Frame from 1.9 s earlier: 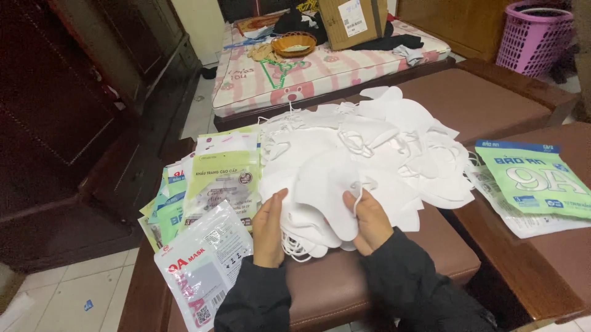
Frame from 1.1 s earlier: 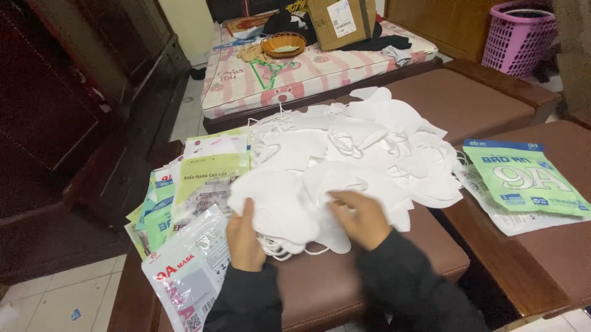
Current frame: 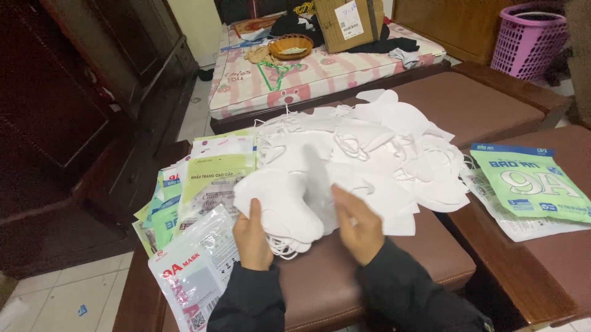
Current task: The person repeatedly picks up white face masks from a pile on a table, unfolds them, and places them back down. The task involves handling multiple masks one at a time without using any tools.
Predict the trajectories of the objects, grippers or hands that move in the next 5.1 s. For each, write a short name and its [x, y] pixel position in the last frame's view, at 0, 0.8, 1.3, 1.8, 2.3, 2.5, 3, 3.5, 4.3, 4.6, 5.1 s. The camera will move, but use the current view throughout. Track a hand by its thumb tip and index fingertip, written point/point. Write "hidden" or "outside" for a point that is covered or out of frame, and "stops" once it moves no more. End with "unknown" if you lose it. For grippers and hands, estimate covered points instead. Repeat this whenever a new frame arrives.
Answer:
stack of white face masks: [275, 207] [248, 201] [252, 201] [279, 205] [285, 204] [289, 204] [258, 202] [235, 209] [247, 208] [250, 209] [280, 220]
white face mask: [319, 186] [302, 196] [298, 186] [279, 195] [285, 197] [289, 199] [258, 197] [235, 205] [247, 204] [250, 205] hidden
white face mask: hidden hidden hidden hidden hidden hidden [306, 149] [306, 149] [307, 149] [324, 128] [286, 217]
left hand: [256, 198]/[260, 198] [226, 204]/[225, 197] [228, 201]/[230, 198] [258, 197]/[266, 191] [274, 199]/[276, 195] [276, 201]/[263, 194] [238, 203]/[228, 194] [216, 213]/[170, 218] [232, 208]/[227, 199] [236, 206]/[232, 197] [268, 200]/[275, 198]
right hand: [339, 204]/[335, 191] [313, 244]/[311, 221] [335, 193]/[335, 191] [311, 238]/[301, 224] [294, 256]/[301, 231] [300, 244]/[309, 221] [355, 214]/[356, 201] [349, 214]/[349, 203] [309, 159]/[318, 158] [348, 141]/[347, 134] [307, 196]/[303, 194]

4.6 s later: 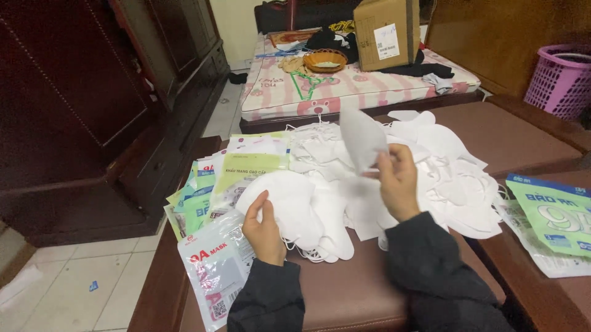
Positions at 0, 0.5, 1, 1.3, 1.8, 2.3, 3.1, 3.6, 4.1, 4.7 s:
stack of white face masks: [280, 207] [309, 221] [286, 211] [279, 207] [283, 208] [277, 206] [273, 206] [277, 206] [284, 206] [295, 210]
white face mask: [362, 138] [315, 218] [287, 206] [280, 202] [284, 203] [278, 201] [274, 200] [278, 201] [285, 202] [297, 205]
white face mask: hidden [342, 152] [340, 157] [353, 153] [367, 173] [373, 172] [339, 143] [367, 173] [366, 187] [363, 187]
left hand: [267, 202]/[264, 193] [300, 199]/[306, 199] [268, 200]/[266, 197] [259, 198]/[257, 196] [264, 198]/[260, 197] [255, 198]/[250, 196] [252, 196]/[247, 196] [255, 198]/[251, 195] [270, 198]/[260, 194] [283, 202]/[267, 190]
right hand: [383, 154]/[382, 147] [334, 202]/[330, 200] [349, 183]/[344, 176] [354, 173]/[352, 161] [388, 174]/[393, 159] [387, 169]/[387, 157] [365, 142]/[364, 141] [392, 166]/[399, 153] [382, 197]/[395, 172] [382, 189]/[386, 178]

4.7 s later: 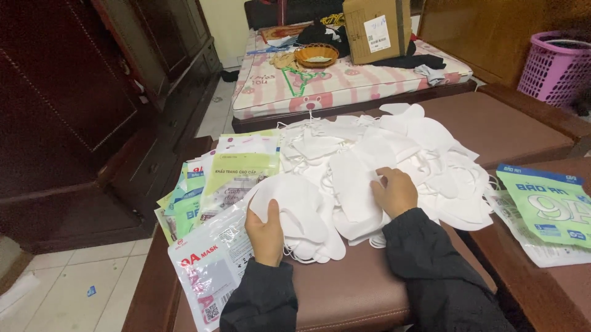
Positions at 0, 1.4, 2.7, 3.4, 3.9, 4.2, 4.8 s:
stack of white face masks: [286, 208] [305, 218] [299, 213] [297, 209] [298, 209] [290, 208] [293, 207]
white face mask: [356, 183] [310, 209] [301, 205] hidden hidden hidden hidden
white face mask: hidden hidden [359, 172] [329, 261] [334, 275] [334, 275] [337, 266]
left hand: [274, 200]/[258, 189] [286, 200]/[288, 196] [276, 203]/[259, 186] [268, 199]/[270, 189] [268, 200]/[271, 190] [265, 202]/[267, 191] [260, 200]/[261, 191]
right hand: [375, 184]/[379, 173] [333, 191]/[334, 182] [390, 167]/[384, 156] [330, 232]/[320, 215] [329, 250]/[323, 255] [330, 254]/[328, 255] [342, 260]/[332, 232]

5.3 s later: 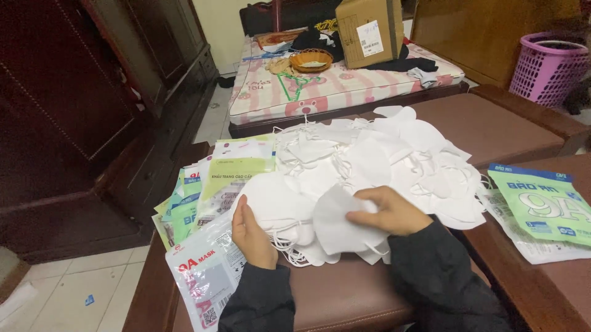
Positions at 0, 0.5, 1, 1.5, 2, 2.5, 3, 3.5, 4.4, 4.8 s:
stack of white face masks: [277, 208] [297, 218] [297, 211] [296, 214] [299, 215] [298, 215] [297, 220] [299, 215] [300, 220] [297, 215]
white face mask: [344, 221] [300, 203] [299, 204] [299, 207] [301, 207] [300, 207] hidden hidden hidden hidden
white face mask: hidden [368, 204] [360, 205] [359, 206] [355, 203] [357, 203] [321, 211] [299, 204] hidden hidden
white face mask: hidden hidden hidden hidden hidden hidden hidden [346, 214] [318, 192] [300, 195]
left hand: [245, 205]/[243, 195] [292, 205]/[289, 198] [276, 206]/[276, 190] [274, 202]/[276, 191] [276, 203]/[279, 193] [274, 203]/[278, 193] [271, 190]/[282, 188] [280, 194]/[284, 194] [274, 192]/[281, 192] [290, 193]/[288, 191]
right hand: [348, 217]/[344, 212] [311, 196]/[309, 202] [383, 227]/[368, 200] [379, 225]/[368, 205] [378, 206]/[374, 196] [384, 194]/[375, 188] [340, 195]/[334, 193] [343, 213]/[340, 193] [337, 199]/[336, 195] [321, 199]/[317, 196]

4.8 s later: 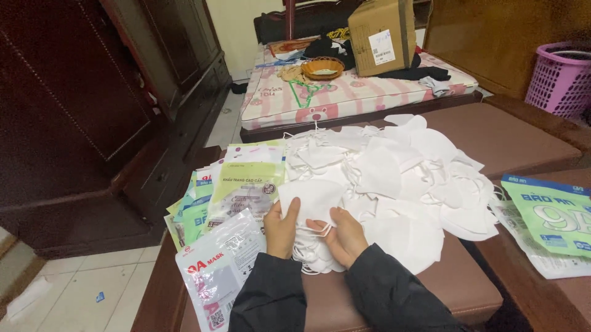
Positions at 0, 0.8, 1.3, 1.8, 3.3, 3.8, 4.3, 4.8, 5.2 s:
stack of white face masks: [307, 219] [296, 208] [312, 221] [315, 227] [317, 219] [317, 228] [316, 218] stops
white face mask: [310, 200] [293, 196] hidden hidden hidden hidden hidden hidden hidden
white face mask: [388, 240] [380, 240] [360, 219] [322, 214] [320, 206] hidden hidden hidden hidden
white face mask: hidden hidden hidden [399, 229] [384, 218] [334, 219] [318, 206] stops
white face mask: hidden hidden hidden hidden hidden hidden [384, 240] [382, 241] [389, 214]
left hand: [300, 197]/[299, 196] [278, 199]/[272, 191] [306, 207]/[311, 196] [305, 208]/[283, 185] [304, 207]/[305, 197] [320, 212]/[317, 205] [302, 210]/[298, 198] [305, 210]/[305, 201] [306, 210]/[307, 202]
right hand: [331, 205]/[327, 202] [406, 251]/[387, 229] [382, 213]/[380, 208] [396, 229]/[394, 213] [421, 209]/[411, 201] [368, 218]/[363, 203] [395, 242]/[407, 213] [394, 245]/[403, 219] [404, 208]/[402, 200]

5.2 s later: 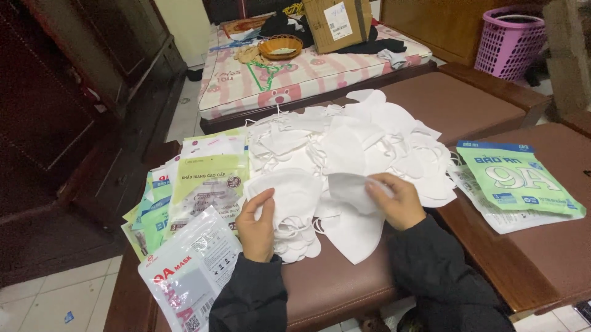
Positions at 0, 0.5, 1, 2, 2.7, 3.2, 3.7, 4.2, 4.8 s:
white face mask: [355, 192] [310, 215] [278, 194] [286, 192] hidden hidden hidden hidden hidden
white face mask: [353, 234] [353, 234] [354, 228] [338, 201] [314, 209] [293, 205] [286, 196] hidden hidden
white face mask: hidden hidden [345, 151] [345, 151] [345, 151] [344, 155] [344, 148] [304, 208] [297, 198]
left hand: [271, 200]/[272, 191] [297, 204]/[296, 200] [262, 199]/[233, 183] [278, 197]/[277, 189] [280, 202]/[281, 193] [276, 201]/[272, 191] [270, 201]/[270, 190] [270, 196]/[282, 189] [273, 200]/[270, 195]
right hand: [368, 185]/[366, 177] [323, 199]/[323, 192] [367, 233]/[371, 201] [353, 200]/[346, 191] [342, 189]/[340, 184] [353, 168]/[358, 157] [359, 162]/[361, 157] [327, 206]/[325, 198] [346, 188]/[341, 177]

